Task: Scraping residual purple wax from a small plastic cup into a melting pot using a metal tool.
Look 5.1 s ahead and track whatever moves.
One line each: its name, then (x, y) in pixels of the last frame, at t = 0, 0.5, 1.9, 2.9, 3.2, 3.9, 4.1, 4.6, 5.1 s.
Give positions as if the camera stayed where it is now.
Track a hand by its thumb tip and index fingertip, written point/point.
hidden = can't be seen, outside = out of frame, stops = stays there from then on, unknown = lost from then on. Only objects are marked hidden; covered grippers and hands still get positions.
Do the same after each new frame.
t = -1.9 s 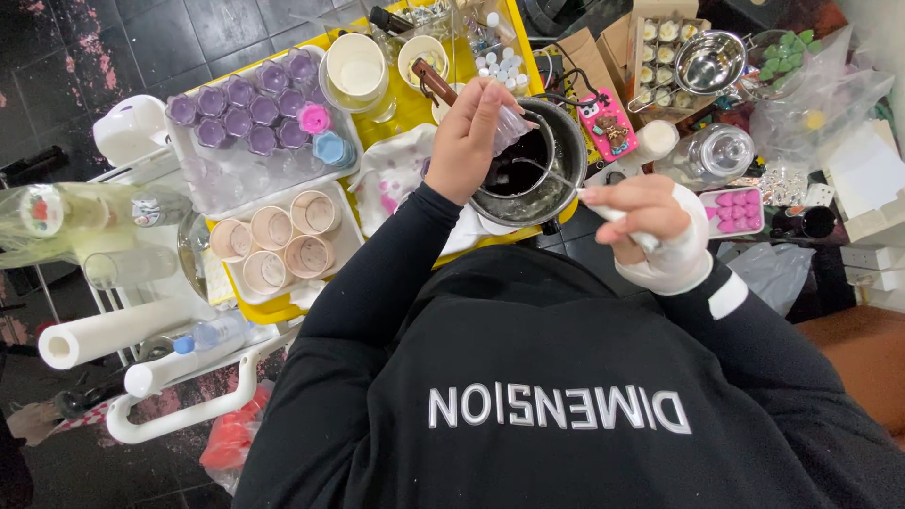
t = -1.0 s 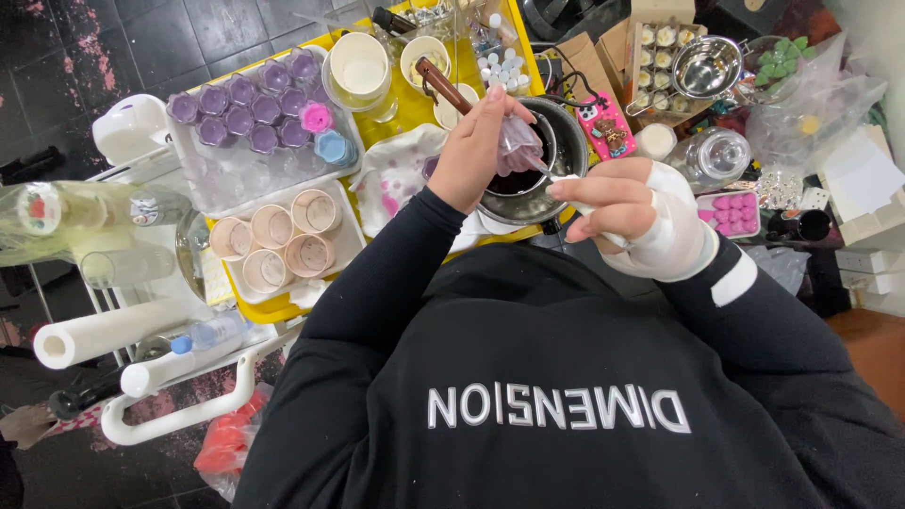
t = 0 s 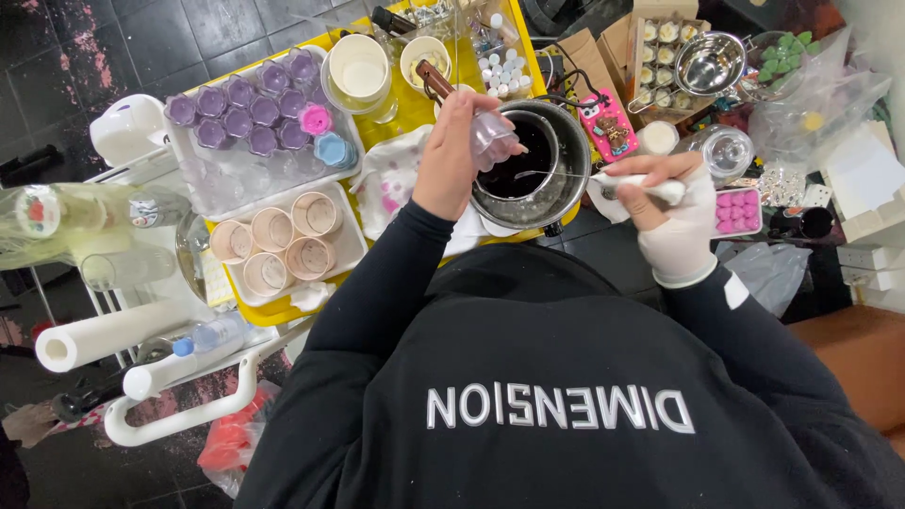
small translucent purple plastic cup: (492, 139) (480, 140) (495, 147) (497, 147) (500, 151) (521, 144) (517, 134) (526, 136) (495, 134)
metal spoon tool with white-wrapped handle: (597, 180) (622, 165) (559, 209) (546, 196) (549, 191) (579, 202) (579, 201) (579, 187) (613, 162)
left hand: (459, 100)/(491, 106) (454, 114)/(469, 112) (466, 108)/(493, 116) (453, 109)/(495, 119) (469, 114)/(497, 122) (503, 113)/(515, 118) (494, 104)/(511, 107) (508, 106)/(521, 108) (462, 108)/(487, 100)
right hand: (623, 186)/(653, 177) (653, 157)/(680, 160) (573, 230)/(603, 238) (550, 215)/(575, 219) (557, 203)/(588, 209) (589, 209)/(620, 218) (581, 211)/(609, 215) (589, 196)/(623, 199) (639, 157)/(667, 149)

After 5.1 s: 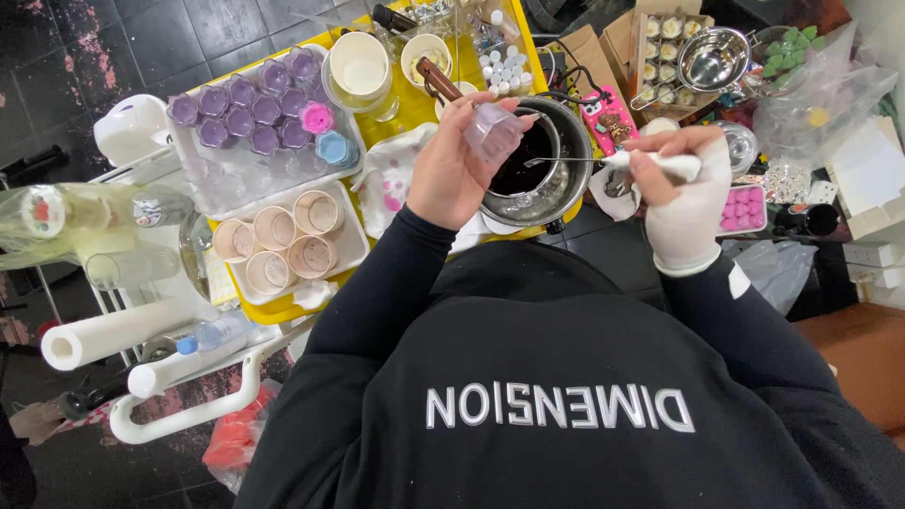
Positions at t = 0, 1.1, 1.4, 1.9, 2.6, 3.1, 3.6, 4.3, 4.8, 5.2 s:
small translucent purple plastic cup: (493, 133) (480, 143) (474, 137) (504, 149) (503, 149) (517, 143) (505, 147) (512, 152) (519, 155) (520, 154)
metal spoon tool with white-wrapped handle: (612, 161) (619, 150) (641, 140) (559, 193) (548, 215) (562, 188) (554, 208) (545, 221) (554, 225) (555, 225)
left hand: (460, 107)/(486, 99) (441, 118)/(475, 108) (436, 108)/(472, 102) (462, 113)/(508, 112) (457, 111)/(508, 113) (476, 114)/(525, 109) (473, 114)/(513, 114) (484, 120)/(518, 120) (490, 121)/(524, 125) (493, 120)/(526, 124)
right hand: (639, 156)/(667, 148) (651, 139)/(677, 132) (698, 120)/(720, 117) (571, 214)/(604, 217) (560, 235)/(587, 243) (568, 206)/(601, 212) (565, 230)/(589, 243) (546, 252)/(567, 261) (558, 252)/(584, 264) (562, 249)/(589, 265)

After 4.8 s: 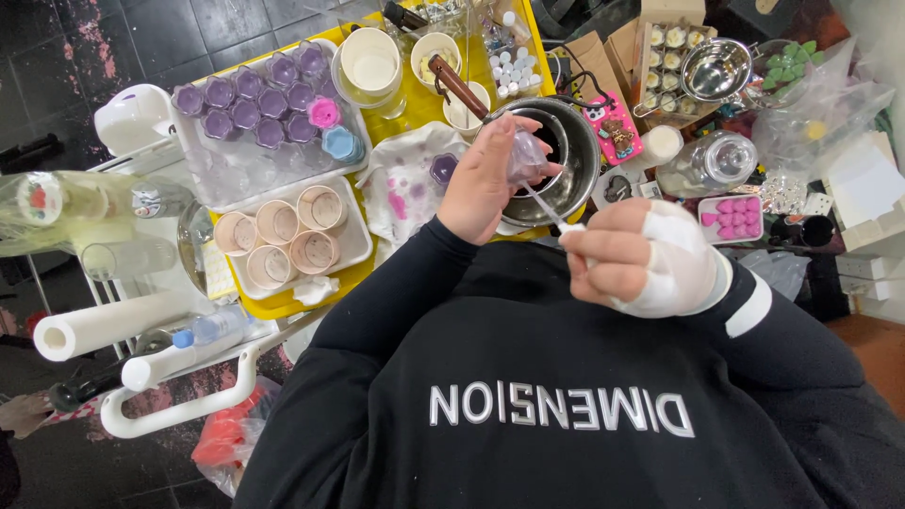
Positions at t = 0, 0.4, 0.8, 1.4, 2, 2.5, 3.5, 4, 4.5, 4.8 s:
small translucent purple plastic cup: (526, 157) (528, 155) (530, 153) (522, 152) (517, 154) (518, 155) (509, 149) (513, 150) stops
metal spoon tool with white-wrapped handle: (563, 226) (564, 226) (568, 200) (569, 212) (582, 212) (585, 216) (583, 194) (581, 192) (591, 197) (565, 192)
left hand: (499, 122)/(532, 126) (502, 121)/(534, 126) (499, 119)/(535, 123) (485, 116)/(528, 120) (477, 115)/(524, 122) (469, 118)/(527, 120) (457, 116)/(518, 118) (461, 116)/(522, 117) (489, 113)/(528, 99) (489, 110)/(531, 107)
right hand: (566, 254)/(592, 266) (570, 251)/(598, 267) (575, 223)/(608, 233) (575, 227)/(612, 237) (590, 223)/(629, 226) (592, 227)/(633, 240) (597, 204)/(636, 213) (593, 201)/(634, 205) (603, 218)/(647, 230) (570, 209)/(603, 230)

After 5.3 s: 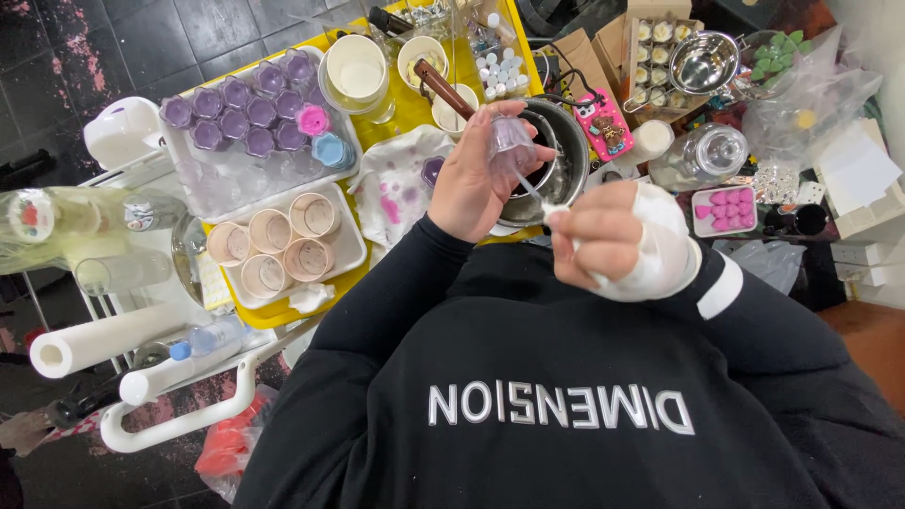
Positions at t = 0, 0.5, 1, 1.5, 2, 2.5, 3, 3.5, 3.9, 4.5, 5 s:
metal spoon tool with white-wrapped handle: (546, 206) (564, 207) (568, 200) (549, 209) (563, 207) (563, 214) (537, 215) (539, 214) (541, 211) (548, 228) (593, 218)
right hand: (554, 232)/(584, 246) (579, 227)/(613, 240) (584, 217)/(616, 233) (558, 226)/(585, 238) (577, 215)/(613, 222) (577, 222)/(613, 233) (541, 247)/(564, 258) (541, 249)/(560, 256) (550, 253)/(564, 256) (550, 255)/(574, 270) (617, 231)/(664, 246)

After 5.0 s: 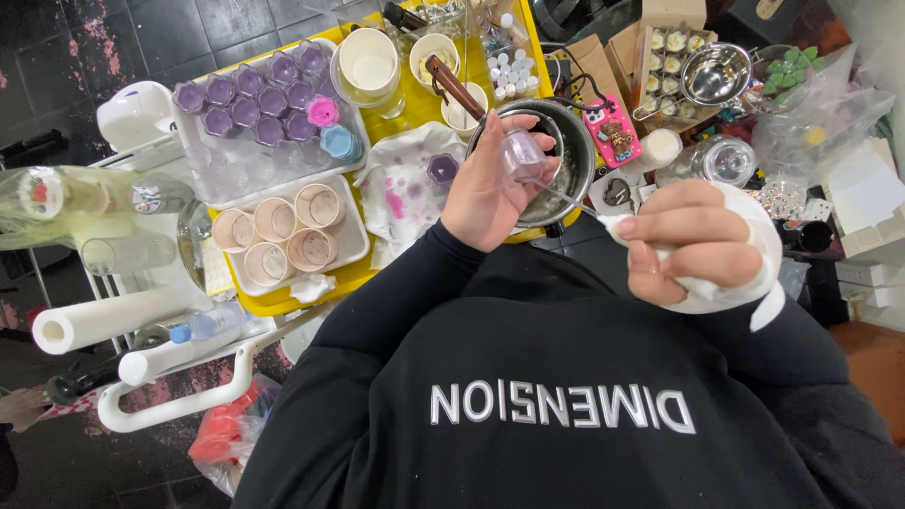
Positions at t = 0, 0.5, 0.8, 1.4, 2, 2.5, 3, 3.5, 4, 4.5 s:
metal spoon tool with white-wrapped handle: (605, 221) (580, 226) (569, 204) (590, 218) (582, 192) (628, 220) (575, 206) (570, 210) (575, 198) (582, 197)
left hand: (485, 119)/(527, 124) (463, 120)/(514, 121) (464, 122)/(514, 122) (468, 124)/(515, 124) (469, 124)/(517, 122) (485, 121)/(518, 96) (490, 120)/(528, 102) (495, 126)/(525, 120) (499, 128)/(527, 127) (492, 137)/(524, 131)
right hand: (628, 236)/(676, 251) (593, 240)/(630, 258) (577, 221)/(614, 236) (608, 224)/(652, 234) (598, 197)/(641, 205) (656, 231)/(704, 245) (584, 226)/(613, 250) (578, 227)/(611, 245) (579, 209)/(616, 228) (595, 208)/(632, 220)

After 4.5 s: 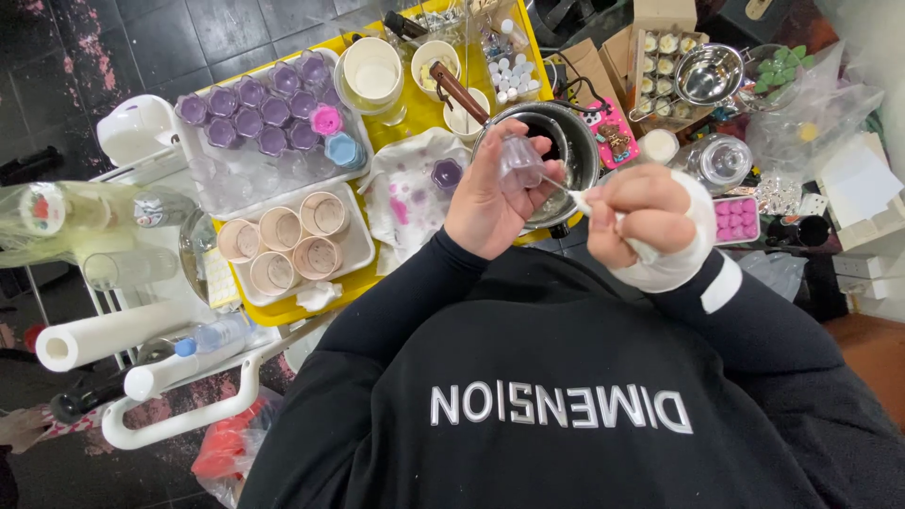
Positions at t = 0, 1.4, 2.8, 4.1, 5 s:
metal spoon tool with white-wrapped handle: (577, 197) (564, 222) (589, 223) (599, 226) (547, 210)
left hand: (485, 139)/(518, 132) (498, 131)/(532, 142) (463, 135)/(509, 134) (468, 129)/(518, 130) (486, 130)/(516, 121)
right hand: (590, 207)/(627, 219) (568, 249)/(587, 264) (609, 232)/(647, 253) (620, 235)/(663, 257) (546, 237)/(559, 249)

